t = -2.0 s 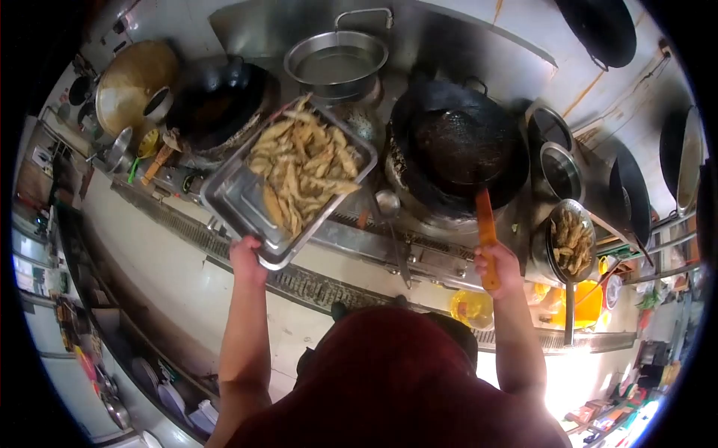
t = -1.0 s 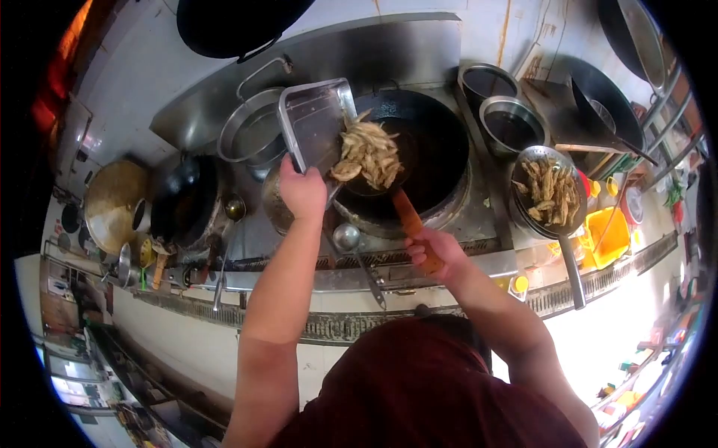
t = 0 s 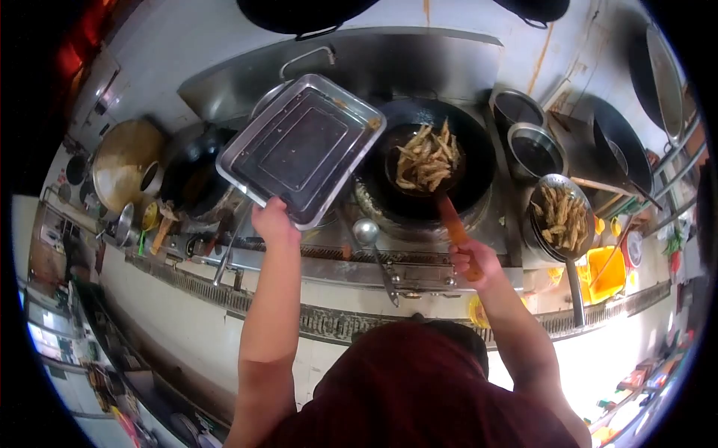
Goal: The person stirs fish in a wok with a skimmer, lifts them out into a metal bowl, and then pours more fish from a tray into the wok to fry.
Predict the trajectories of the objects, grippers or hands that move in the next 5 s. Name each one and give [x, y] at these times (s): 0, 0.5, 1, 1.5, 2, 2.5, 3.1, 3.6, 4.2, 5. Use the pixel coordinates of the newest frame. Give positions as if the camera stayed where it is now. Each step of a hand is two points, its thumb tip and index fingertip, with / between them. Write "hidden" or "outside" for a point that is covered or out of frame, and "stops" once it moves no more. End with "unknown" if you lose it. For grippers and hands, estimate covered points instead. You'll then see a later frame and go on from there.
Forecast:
rectangular steel tray: [301, 150] [210, 185] [251, 193] [221, 190] [238, 201] [259, 226] [271, 268] [277, 273] [289, 259] [293, 249]
wire skimmer with wooden handle: [425, 164] [419, 173] [418, 173] [418, 168] [406, 174] [412, 170] [427, 165] [452, 139] [444, 132] [415, 169]
batch of small battered fish: [426, 158] [420, 169] [420, 168] [418, 164] [406, 171] stops
left hand: [283, 201]/[272, 183] [210, 228]/[192, 215] [242, 222]/[229, 199] [214, 228]/[193, 216] [231, 272]/[217, 257] [251, 290]/[241, 280] [268, 313]/[261, 306] [275, 311]/[265, 301] [283, 295]/[275, 287] [295, 298]/[300, 299]
right hand: [463, 244]/[457, 242] [460, 247]/[450, 243] [464, 248]/[455, 241] [465, 243]/[455, 238] [463, 242]/[451, 238] [460, 234]/[454, 230] [460, 228]/[460, 226] [476, 221]/[474, 209] [481, 232]/[487, 208] [466, 259]/[460, 256]

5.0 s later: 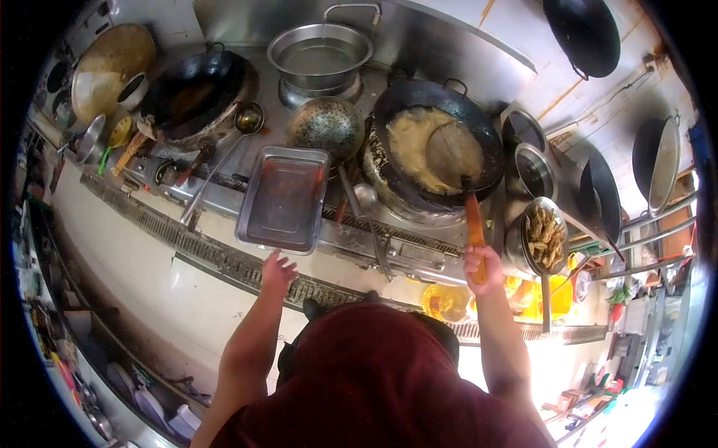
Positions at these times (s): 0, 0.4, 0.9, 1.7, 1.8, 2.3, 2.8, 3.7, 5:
wire skimmer with wooden handle: [454, 153] [453, 154] [454, 151] [452, 149] [453, 150] [454, 151] [454, 149] [495, 129] hidden
left hand: [277, 253]/[280, 255] [295, 317]/[290, 313] [304, 316]/[297, 313] [301, 317]/[294, 312] [301, 316]/[295, 311] [301, 317]/[294, 313] [302, 318]/[296, 315] [300, 322]/[294, 318] [234, 340]/[233, 339]
right hand: [480, 250]/[474, 246] [468, 266]/[461, 261] [465, 267]/[456, 265] [464, 268]/[455, 264] [464, 267]/[455, 264] [463, 268]/[454, 258] [463, 267]/[454, 262] [484, 208]/[493, 191] [325, 34]/[331, 35]

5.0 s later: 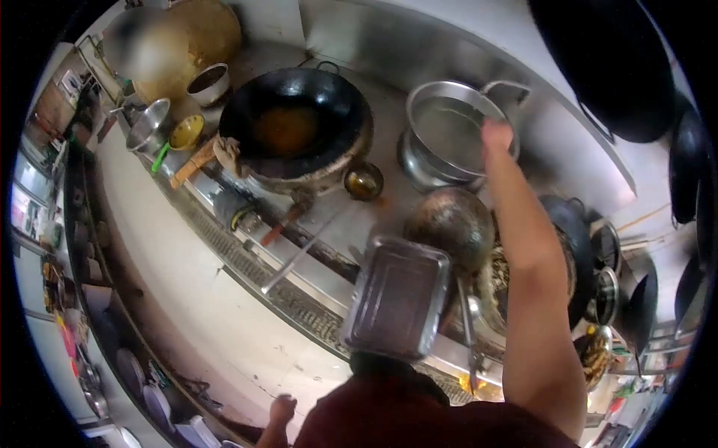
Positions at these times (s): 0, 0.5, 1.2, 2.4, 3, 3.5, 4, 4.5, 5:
wire skimmer with wooden handle: hidden [550, 268] [550, 268] [550, 268] [613, 258] [573, 284] [572, 290] stops
left hand: [294, 405]/[292, 402] [298, 397]/[293, 392] [298, 405]/[292, 401] [344, 416]/[341, 414] [339, 408]/[334, 400] [344, 413]/[338, 405] [342, 414]/[336, 407] [346, 412]/[338, 406] [345, 413]/[342, 410]
right hand: [489, 119]/[493, 122] [343, 194]/[331, 178] [464, 416]/[469, 410] [536, 363]/[543, 358] [557, 388]/[560, 384] [537, 385]/[536, 382] [532, 388]/[529, 382] [529, 386]/[528, 382] [527, 382]/[526, 374]

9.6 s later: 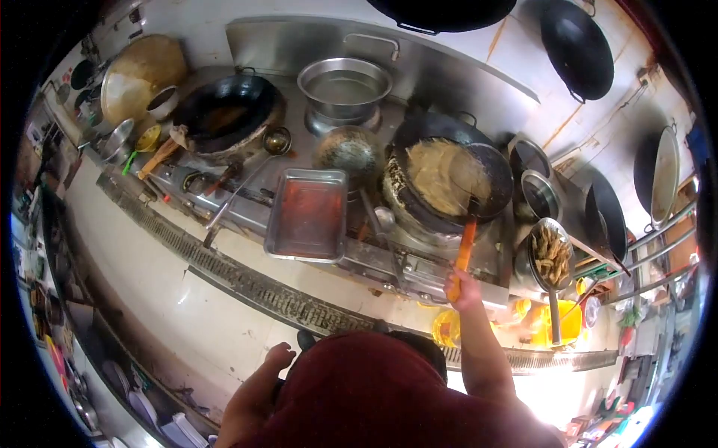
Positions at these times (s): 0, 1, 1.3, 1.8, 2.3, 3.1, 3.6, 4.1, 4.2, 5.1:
wire skimmer with wooden handle: [477, 174] [462, 161] [456, 153] [453, 153] [462, 173] [474, 176] [476, 176] [470, 178] stops
right hand: [457, 269]/[454, 265] [468, 216]/[468, 215] [470, 199]/[469, 199] [460, 224]/[463, 217] [472, 250]/[475, 244] [472, 276]/[470, 265] [470, 274]/[469, 267] [469, 275]/[466, 272] stops

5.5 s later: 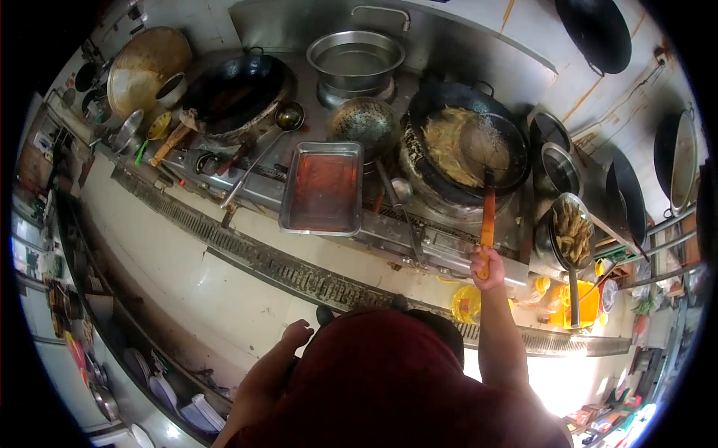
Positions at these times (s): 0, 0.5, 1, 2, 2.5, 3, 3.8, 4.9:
wire skimmer with wooden handle: [489, 146] [487, 146] [492, 145] [497, 136] [463, 116] [476, 101] [475, 103] [475, 119]
right hand: [488, 248]/[482, 247] [487, 250]/[482, 248] [486, 250]/[483, 246] [496, 230]/[497, 223] [526, 195]/[524, 173] [519, 179]/[519, 157] [518, 175]/[517, 157] [507, 195]/[504, 180]

